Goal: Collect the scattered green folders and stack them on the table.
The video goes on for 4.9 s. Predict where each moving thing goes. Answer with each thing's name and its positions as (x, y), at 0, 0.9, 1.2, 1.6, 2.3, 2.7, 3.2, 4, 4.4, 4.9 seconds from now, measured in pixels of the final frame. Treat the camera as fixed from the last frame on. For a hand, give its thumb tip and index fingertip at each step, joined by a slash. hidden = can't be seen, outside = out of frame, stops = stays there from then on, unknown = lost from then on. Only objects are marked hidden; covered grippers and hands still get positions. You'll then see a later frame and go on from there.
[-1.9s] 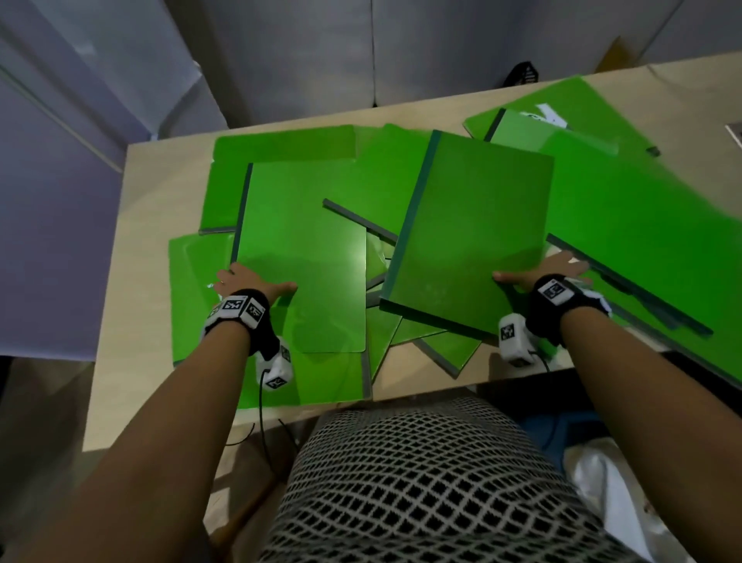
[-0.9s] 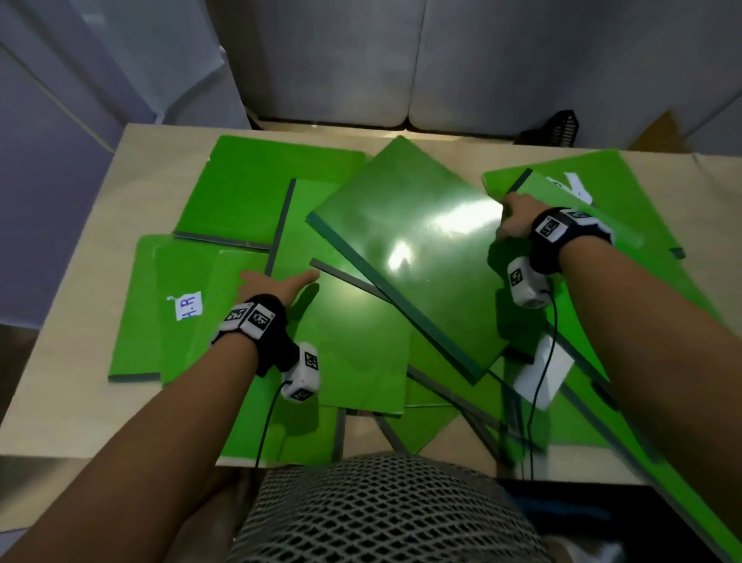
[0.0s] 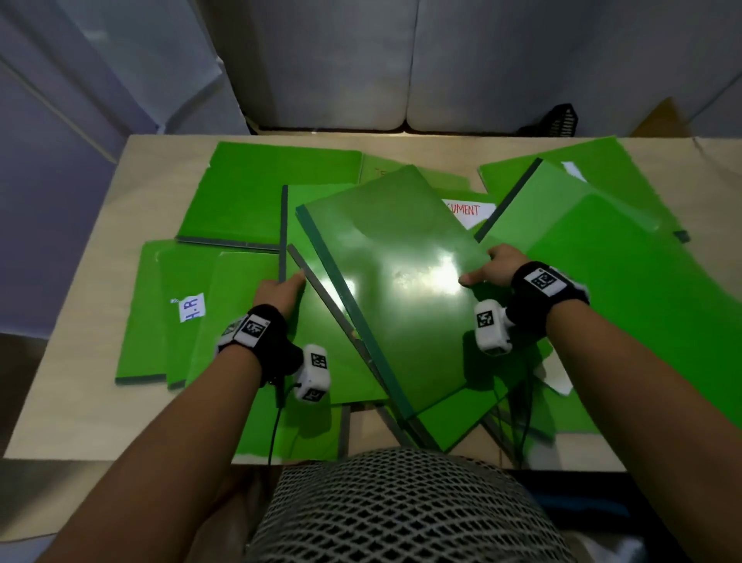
dark green folder with teal spine: (400, 288) (403, 319) (372, 308) (369, 231) (384, 264) (389, 269) (391, 276) (348, 296) hidden hidden
light green folder with grey spine: (319, 325) (307, 263) (286, 251) hidden hidden hidden hidden hidden hidden hidden
green folder with grey spine: (446, 412) (312, 289) hidden hidden hidden hidden hidden hidden hidden hidden
bright green folder with grey spine: (632, 296) (632, 296) (632, 296) (664, 316) (578, 277) (535, 274) (550, 279) (448, 277) (397, 303) (386, 297)
pale green folder with white corner label: (533, 212) (533, 212) (533, 212) (533, 212) (533, 212) (533, 212) (659, 240) (457, 396) hidden hidden
olive green folder with grey spine: hidden hidden hidden hidden hidden hidden hidden (691, 346) (691, 346) (678, 311)
left hand: (307, 274)/(287, 291) (332, 294)/(300, 301) (328, 312)/(312, 307) (309, 249)/(301, 245) (334, 257)/(320, 251) (339, 262)/(323, 255) (338, 271)/(322, 265) (333, 255)/(331, 277) (361, 295)/(327, 287) (349, 294)/(322, 277)
right hand: (462, 279)/(490, 259) (438, 343)/(493, 294) (396, 330)/(453, 295) (538, 298)/(592, 284) (552, 295)/(627, 268) (529, 261)/(593, 271) (580, 325)/(585, 278) (514, 253)/(551, 247) (470, 297)/(491, 291) (563, 319)/(598, 320)

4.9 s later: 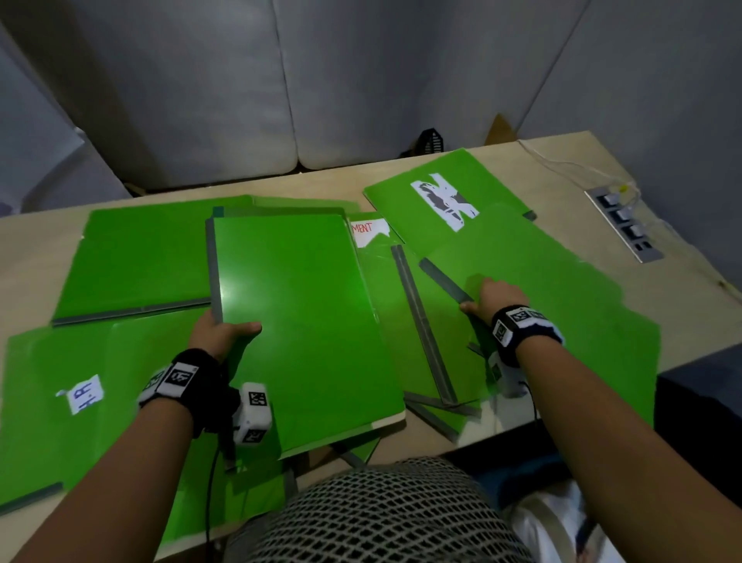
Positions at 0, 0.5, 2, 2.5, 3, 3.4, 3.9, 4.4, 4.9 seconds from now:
bright green folder with grey spine: (304, 325) (267, 346) (278, 339) (282, 342) (285, 344) (282, 341) (262, 347) (348, 427) (348, 428)
olive green folder with grey spine: (533, 273) (522, 292) (406, 319) (406, 319) (406, 319) (406, 319) (360, 402) (347, 404) (343, 404)
green folder labeled I.T: hidden hidden (538, 275) (540, 273) (529, 271) (407, 301) (364, 310) (319, 324) (320, 325)
green folder with black scribbles: hidden hidden (612, 337) (612, 337) (612, 337) (612, 337) (612, 337) (612, 337) (592, 345)
left hand: (263, 331)/(234, 322) (226, 334)/(191, 329) (241, 333)/(209, 334) (244, 335)/(209, 340) (248, 338)/(212, 345) (251, 333)/(216, 336) (256, 331)/(220, 330) (282, 323)/(237, 333) (279, 324)/(237, 330)
right hand: (462, 304)/(489, 298) (448, 294)/(451, 293) (477, 293)/(490, 264) (484, 288)/(536, 278) (481, 290)/(486, 292) (348, 287)/(362, 298) (392, 311)/(451, 284) (403, 323)/(434, 286) (485, 365)/(498, 302)

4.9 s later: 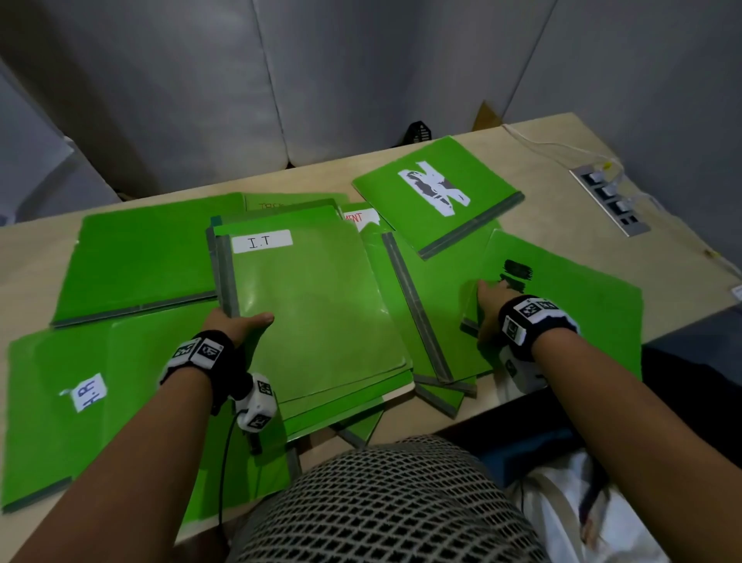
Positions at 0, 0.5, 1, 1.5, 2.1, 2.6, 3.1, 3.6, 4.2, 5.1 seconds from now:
bright green folder with grey spine: (345, 406) (348, 404) (329, 396) (337, 394) (338, 394) hidden hidden hidden hidden hidden
olive green folder with grey spine: (342, 389) (344, 389) (327, 382) (339, 380) (340, 379) hidden hidden hidden hidden hidden
green folder labeled I.T: (315, 313) (317, 313) (310, 295) (311, 296) (312, 294) (323, 306) (277, 310) (272, 326) hidden hidden
green folder with black scribbles: (568, 302) (547, 215) (431, 176) (426, 175) (431, 167) (362, 70) (345, 242) (349, 296) (311, 290) (237, 282)
green folder with torn white label: (437, 194) (437, 194) (437, 194) (437, 194) (490, 146) hidden hidden hidden hidden hidden
plain green folder with grey spine: hidden (479, 307) (479, 307) (479, 307) (479, 307) (479, 307) (479, 307) (479, 307) (483, 280) (478, 143)
left hand: (274, 314)/(234, 324) (275, 315)/(231, 322) (268, 299)/(229, 307) (271, 298)/(232, 307) (273, 299)/(229, 304) (269, 291)/(237, 296) (219, 255)/(234, 290) (269, 280)/(245, 302) (273, 320)/(247, 322) (189, 306)/(161, 307)
right hand: (478, 342)/(488, 281) (497, 175)/(510, 160) (420, 264)/(406, 234) (424, 250)/(443, 240) (490, 235)/(469, 215) (448, 73)/(430, 55) (318, 264)/(311, 264) (413, 275)/(454, 267) (426, 274)/(437, 272) (484, 140)/(527, 113)

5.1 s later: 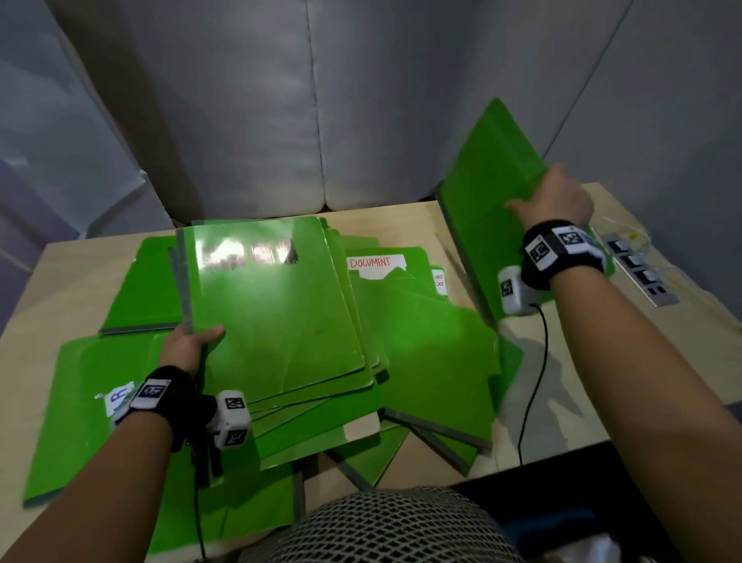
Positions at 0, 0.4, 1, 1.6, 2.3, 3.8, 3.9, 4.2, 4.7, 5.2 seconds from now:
green folder with black scribbles: (278, 311) (250, 336) (255, 337) (286, 321) (238, 306) hidden hidden hidden hidden hidden
plain green folder with grey spine: (504, 209) (391, 366) (386, 363) (431, 222) (306, 322) (247, 341) (247, 340) (246, 340) (256, 338) (241, 350)
green folder with black H.R label: (435, 354) (435, 354) (435, 354) (435, 354) (435, 354) (373, 311) (372, 310) (371, 312) (409, 240) (324, 313)
left hand: (224, 328)/(199, 325) (201, 352)/(175, 358) (203, 352)/(178, 358) (232, 331)/(226, 340) (263, 312)/(242, 343) (208, 348)/(178, 359) (209, 347)/(179, 358) (209, 353)/(176, 364) (224, 351)/(195, 357) (274, 322)/(255, 336)
right hand: (511, 205)/(553, 185) (430, 328)/(445, 297) (429, 351)/(451, 316) (465, 197)/(487, 180) (363, 327)/(393, 306) (414, 311)/(434, 312) (415, 309)/(434, 309) (418, 309)/(439, 310) (457, 223)/(471, 221) (399, 309)/(418, 298)

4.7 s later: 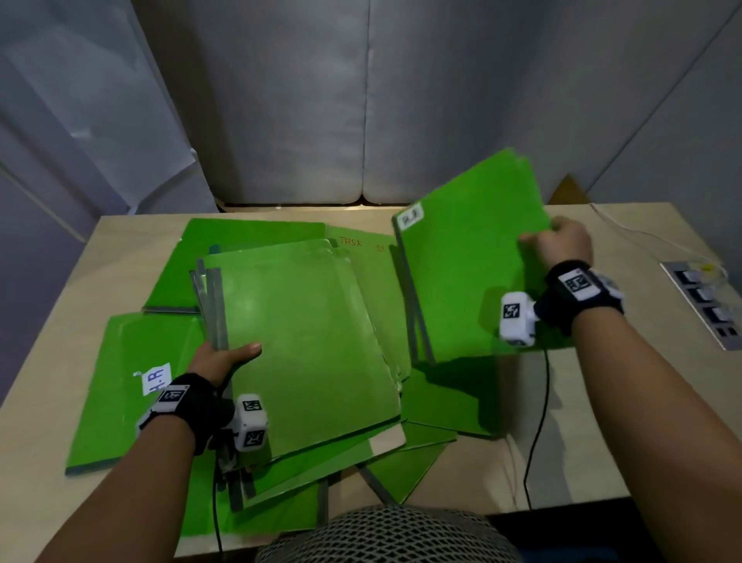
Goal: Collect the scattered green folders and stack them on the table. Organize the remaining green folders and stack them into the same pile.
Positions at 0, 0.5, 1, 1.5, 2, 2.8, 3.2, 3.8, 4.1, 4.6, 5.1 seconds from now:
plain green folder with grey spine: (304, 348) (301, 366) hidden hidden hidden hidden hidden hidden hidden hidden hidden
green folder with black H.R label: (475, 261) (394, 340) (375, 344) (403, 329) (418, 339) (419, 343) (419, 343) (418, 345) (420, 343) (420, 344) (466, 300)
green folder with worn edge and grey spine: (197, 250) (197, 250) (197, 250) (197, 250) (241, 262) (216, 306) (205, 365) (222, 401) (222, 406) (256, 328) (384, 372)
left hand: (261, 346)/(231, 347) (314, 324)/(292, 334) (336, 349)/(309, 320) (356, 295)/(326, 307) (309, 321)/(296, 315) (262, 367)/(253, 320) (325, 346)/(295, 338) (329, 363)/(298, 332) (327, 361)/(298, 333) (308, 292)/(307, 254) (339, 390)/(383, 383)
right hand: (516, 239)/(530, 238) (441, 323)/(462, 312) (419, 315)/(449, 322) (441, 321)/(473, 323) (449, 335)/(476, 345) (452, 338)/(482, 348) (454, 338)/(483, 348) (453, 337)/(482, 348) (450, 337)/(480, 348) (452, 336)/(479, 346) (477, 318)/(477, 333)

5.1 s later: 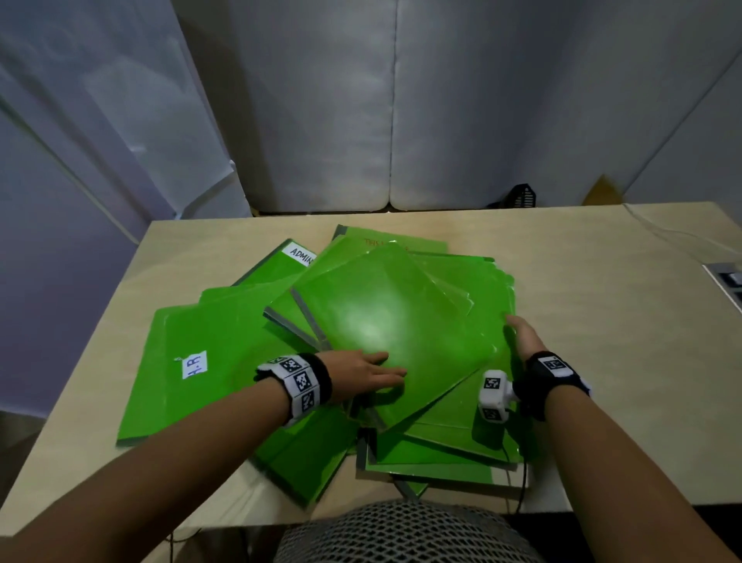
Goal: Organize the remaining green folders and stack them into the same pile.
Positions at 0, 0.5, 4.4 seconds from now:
green folder with worn edge and grey spine: (388, 331) (391, 327) (438, 355)
green folder with blue H.R label: (215, 354) (215, 354) (300, 211)
left hand: (360, 381)/(403, 376) (342, 330)/(330, 345) (255, 242)/(247, 238)
right hand: (499, 316)/(500, 333) (497, 320)/(504, 339) (478, 322)/(502, 343)

